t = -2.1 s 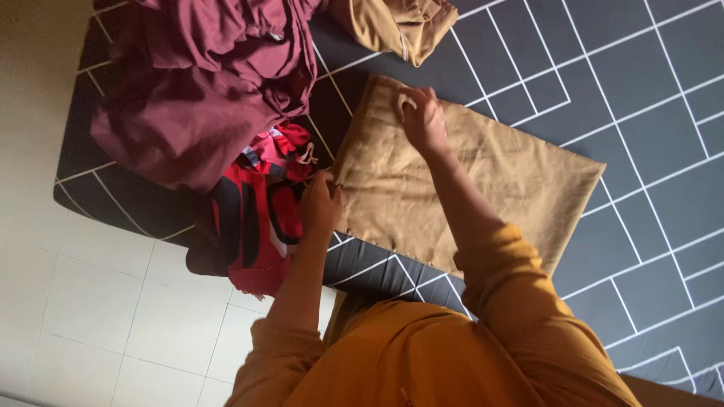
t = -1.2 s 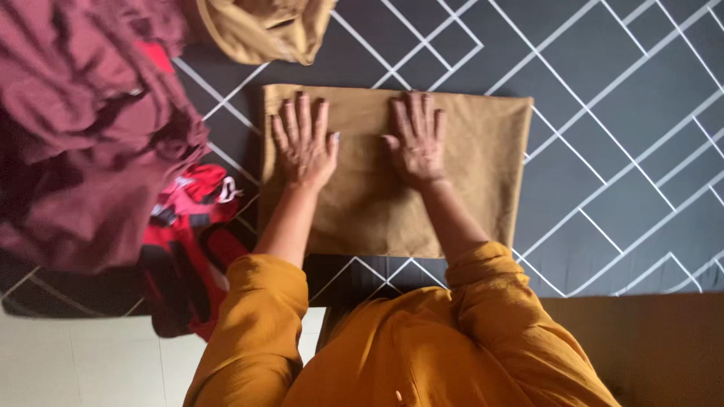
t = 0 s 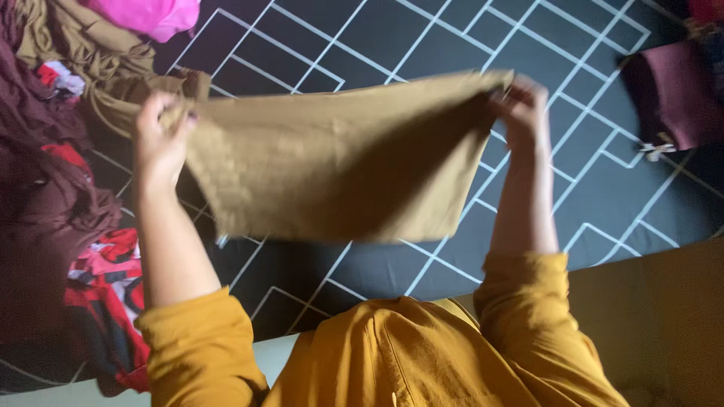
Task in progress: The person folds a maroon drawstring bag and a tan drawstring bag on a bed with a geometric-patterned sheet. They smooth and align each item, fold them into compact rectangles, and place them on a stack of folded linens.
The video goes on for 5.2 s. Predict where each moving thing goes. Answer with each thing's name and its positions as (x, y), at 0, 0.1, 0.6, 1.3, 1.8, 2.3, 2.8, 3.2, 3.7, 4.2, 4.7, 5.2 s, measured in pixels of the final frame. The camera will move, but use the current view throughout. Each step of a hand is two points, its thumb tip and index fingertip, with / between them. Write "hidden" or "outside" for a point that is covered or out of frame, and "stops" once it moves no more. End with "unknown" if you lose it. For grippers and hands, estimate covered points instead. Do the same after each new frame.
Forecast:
tan drawstring bag: (342, 161) (366, 116) (453, 98) (439, 147) (450, 156) (450, 156) (450, 156) (450, 156) (450, 156) (459, 160) (458, 152) (406, 159)
left hand: (194, 120)/(185, 107) (205, 67)/(198, 54) (335, 167)/(344, 167) (341, 202)/(320, 192) (419, 198)/(410, 166) (434, 182)/(428, 149) (418, 132)/(413, 98) (372, 158)/(342, 134) (456, 123)/(444, 90) (557, 237)/(562, 215) (533, 219)/(537, 204) (404, 226)/(395, 212)
right hand: (493, 98)/(490, 85) (550, 51)/(552, 35) (593, 161)/(596, 152) (561, 204)/(572, 208) (487, 192)/(494, 161) (504, 166)/(524, 137) (518, 105)/(536, 75) (474, 156)/(484, 125) (570, 171)/(581, 160) (557, 112)/(560, 116) (558, 71)/(549, 72) (379, 84)/(380, 89)

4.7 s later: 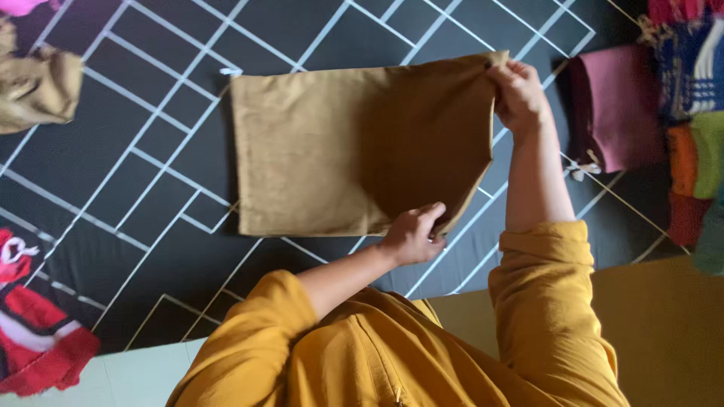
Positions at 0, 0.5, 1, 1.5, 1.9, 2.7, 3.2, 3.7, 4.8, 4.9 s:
tan drawstring bag: (362, 153) (303, 154) (311, 149) (295, 157) (295, 157) (314, 161) (305, 52) (324, 155) (321, 132) (322, 132)
left hand: (437, 233)/(442, 218) (300, 229)/(295, 210) (270, 226)/(269, 226) (271, 141)/(259, 104) (273, 147)/(258, 110) (274, 105)/(241, 93) (229, 46)/(209, 28) (284, 217)/(286, 213) (262, 131)/(276, 142) (269, 135)/(271, 141)
right hand: (488, 65)/(480, 65) (278, 54)/(281, 61) (254, 74)/(255, 80) (290, 144)/(280, 105) (331, 123)/(344, 86) (372, 94)/(386, 76) (415, 31)/(423, 23) (402, 212)/(391, 201) (381, 124)/(368, 132) (379, 128)/(380, 135)

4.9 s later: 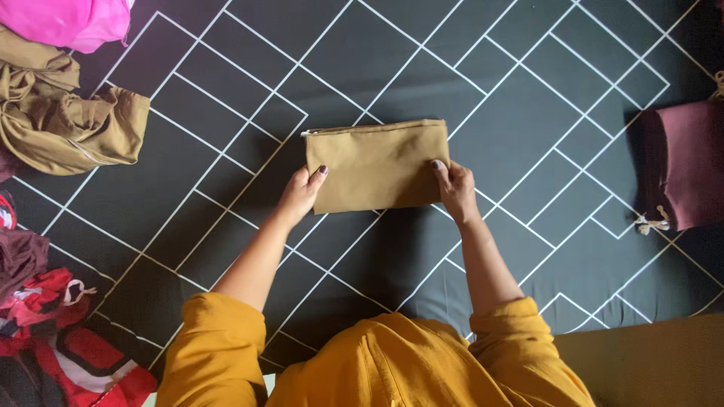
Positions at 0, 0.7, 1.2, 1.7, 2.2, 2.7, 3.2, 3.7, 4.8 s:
tan drawstring bag: (377, 166) (375, 163) (384, 158) (464, 227) (539, 249) outside outside outside outside
left hand: (326, 170)/(326, 174) (355, 171)/(347, 133) (334, 165)/(307, 149) (410, 243)/(392, 219) (474, 252)/(468, 230) (677, 233)/(675, 206) outside outside (661, 93)/(651, 51)
right hand: (435, 164)/(434, 169) (380, 174)/(384, 137) (440, 164)/(455, 158) (526, 202)/(524, 200) (522, 262)/(524, 247) outside outside outside outside

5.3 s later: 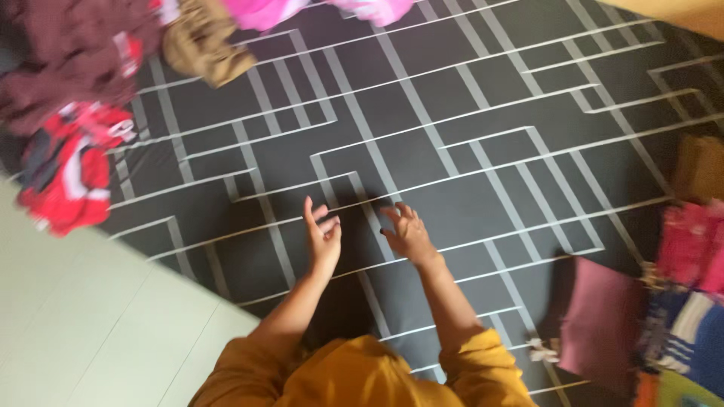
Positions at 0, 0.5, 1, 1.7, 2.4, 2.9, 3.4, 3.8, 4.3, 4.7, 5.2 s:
long tan drawstring bag: (206, 47) (206, 47) (206, 47) (218, 119) (236, 151) (255, 171) (254, 171) (356, 204) (312, 220) (362, 292) (367, 283)
left hand: (338, 224)/(308, 201) (202, 156)/(178, 134) (189, 163)/(176, 138) (193, 147)/(187, 134) (353, 221)/(356, 201) (382, 236)/(384, 231) (384, 222)/(387, 219) (396, 336)/(401, 329) (363, 399)/(369, 404) (394, 218)/(389, 219) (406, 262)/(404, 259)
right hand: (386, 229)/(386, 204) (259, 165)/(256, 137) (217, 104)/(211, 72) (307, 191)/(304, 194) (354, 271)/(369, 238) (413, 266)/(405, 253) (420, 257)/(419, 247) (391, 245)/(388, 233) (359, 241)/(360, 221) (344, 229)/(348, 203) (333, 204)/(333, 169)

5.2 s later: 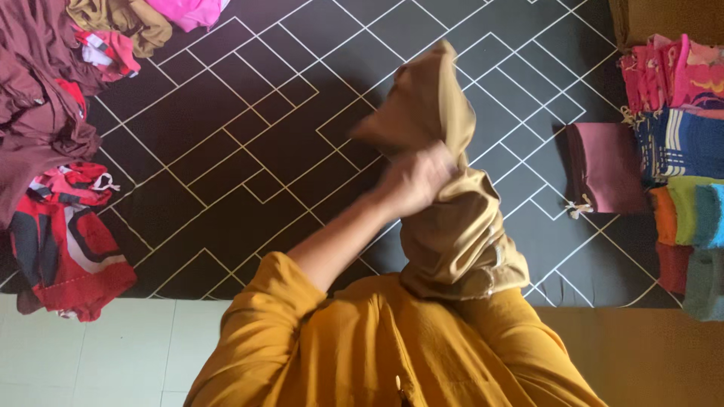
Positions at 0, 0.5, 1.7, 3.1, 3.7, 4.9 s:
long tan drawstring bag: (447, 187) (460, 172) (337, 167) (340, 185) (351, 189) (349, 175)
left hand: (446, 177)/(443, 174) (431, 244)/(445, 219) (219, 154)/(195, 163) (387, 182)/(387, 170) (429, 203)/(424, 194) (377, 172)/(377, 163)
right hand: (409, 128)/(405, 96) (406, 133)/(413, 102) (513, 174)/(520, 165) (500, 189)/(498, 178) (481, 189)/(482, 185) (516, 167)/(510, 152)

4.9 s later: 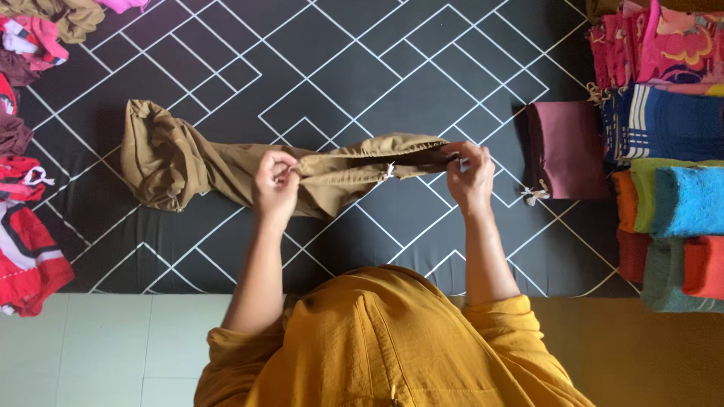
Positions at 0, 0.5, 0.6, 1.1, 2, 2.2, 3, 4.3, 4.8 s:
long tan drawstring bag: (266, 175) (271, 172) (273, 174) (262, 166) (277, 170) (290, 164) (247, 224) (143, 189) (214, 193)
left hand: (297, 171)/(294, 162) (263, 178)/(256, 176) (256, 177)/(246, 174) (329, 161)/(311, 127) (197, 203)/(175, 188) (200, 194)/(176, 176) (135, 181)/(143, 174) (42, 207)/(33, 208) (44, 183)/(44, 181)
right hand: (456, 159)/(448, 142) (447, 158)/(447, 146) (446, 162)/(447, 145) (461, 148)/(462, 130) (366, 128)/(356, 118) (270, 177)/(267, 170) (198, 171)/(197, 154) (204, 114)/(199, 117) (168, 219)/(144, 167)

